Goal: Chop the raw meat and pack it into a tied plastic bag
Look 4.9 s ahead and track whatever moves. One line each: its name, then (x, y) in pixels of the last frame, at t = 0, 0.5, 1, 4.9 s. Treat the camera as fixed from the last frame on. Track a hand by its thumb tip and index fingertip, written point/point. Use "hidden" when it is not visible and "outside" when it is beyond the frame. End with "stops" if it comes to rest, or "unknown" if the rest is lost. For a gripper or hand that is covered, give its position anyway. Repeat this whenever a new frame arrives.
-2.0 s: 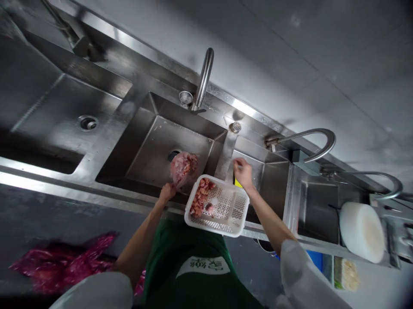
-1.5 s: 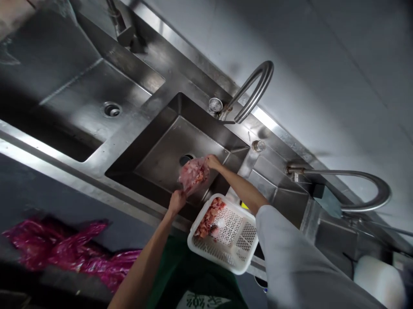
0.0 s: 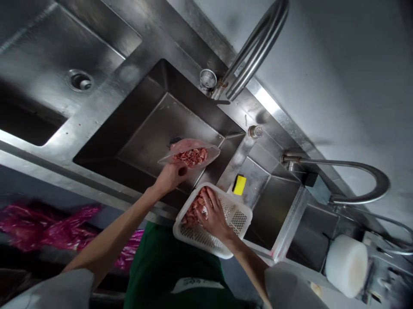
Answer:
white perforated plastic basket: (213, 221) (213, 221) (213, 221) (225, 220)
left hand: (187, 174)/(187, 175) (193, 196)/(195, 196) (196, 207)/(197, 208) (207, 206)/(207, 197)
right hand: (198, 211)/(199, 192) (200, 208)/(205, 191) (193, 232)/(195, 203) unknown

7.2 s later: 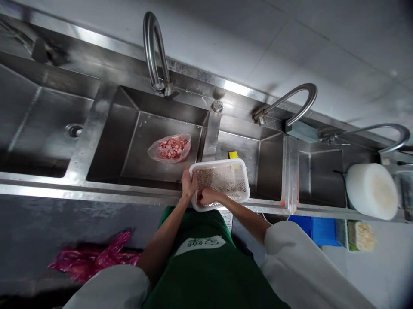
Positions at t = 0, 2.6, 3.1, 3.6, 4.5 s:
white perforated plastic basket: (219, 184) (226, 166) stops
left hand: (196, 170)/(196, 168) (188, 175)/(186, 175) (178, 172)/(174, 170) (179, 171)/(180, 171) (158, 160)/(159, 165)

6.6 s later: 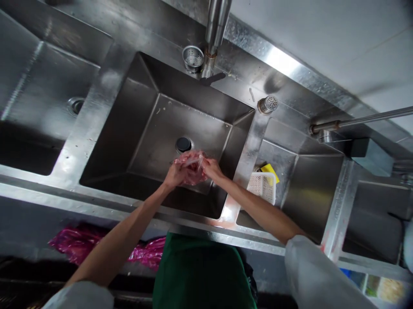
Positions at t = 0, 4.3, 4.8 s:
left hand: (188, 168)/(186, 169) (199, 181)/(201, 180) (201, 176)/(200, 175)
right hand: (200, 160)/(200, 167) (202, 181)/(205, 180) (205, 167)/(204, 173)

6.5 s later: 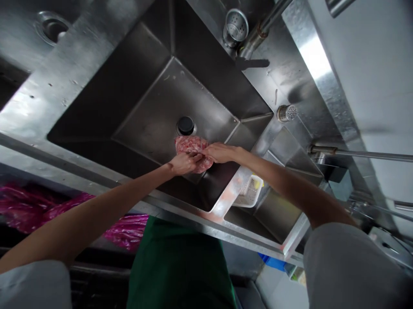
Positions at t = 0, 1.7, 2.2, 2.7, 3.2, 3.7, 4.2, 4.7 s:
left hand: (194, 164)/(201, 163) (198, 170)/(198, 170) (194, 161)/(193, 163) (193, 160)/(194, 162) (194, 154)/(194, 156) (192, 158)/(193, 156) (196, 160)/(198, 157) (196, 164)/(197, 157)
right hand: (208, 156)/(207, 161) (198, 161)/(198, 169) (201, 155)/(198, 156) (196, 151)/(187, 145) (197, 157)/(194, 155) (197, 159)/(190, 152) (202, 154)/(195, 150) (203, 159)/(201, 159)

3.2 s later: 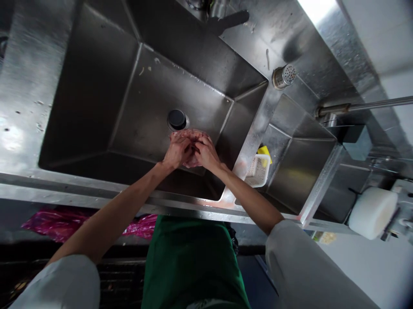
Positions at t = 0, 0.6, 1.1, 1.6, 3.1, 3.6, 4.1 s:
left hand: (190, 148)/(191, 149) (189, 152)/(189, 150) (194, 153)/(196, 150) (195, 156)/(196, 150) unknown
right hand: (194, 150)/(191, 148) (195, 152)/(187, 147) (199, 145)/(191, 143) (201, 150)/(198, 151) (151, 216)/(138, 226) unknown

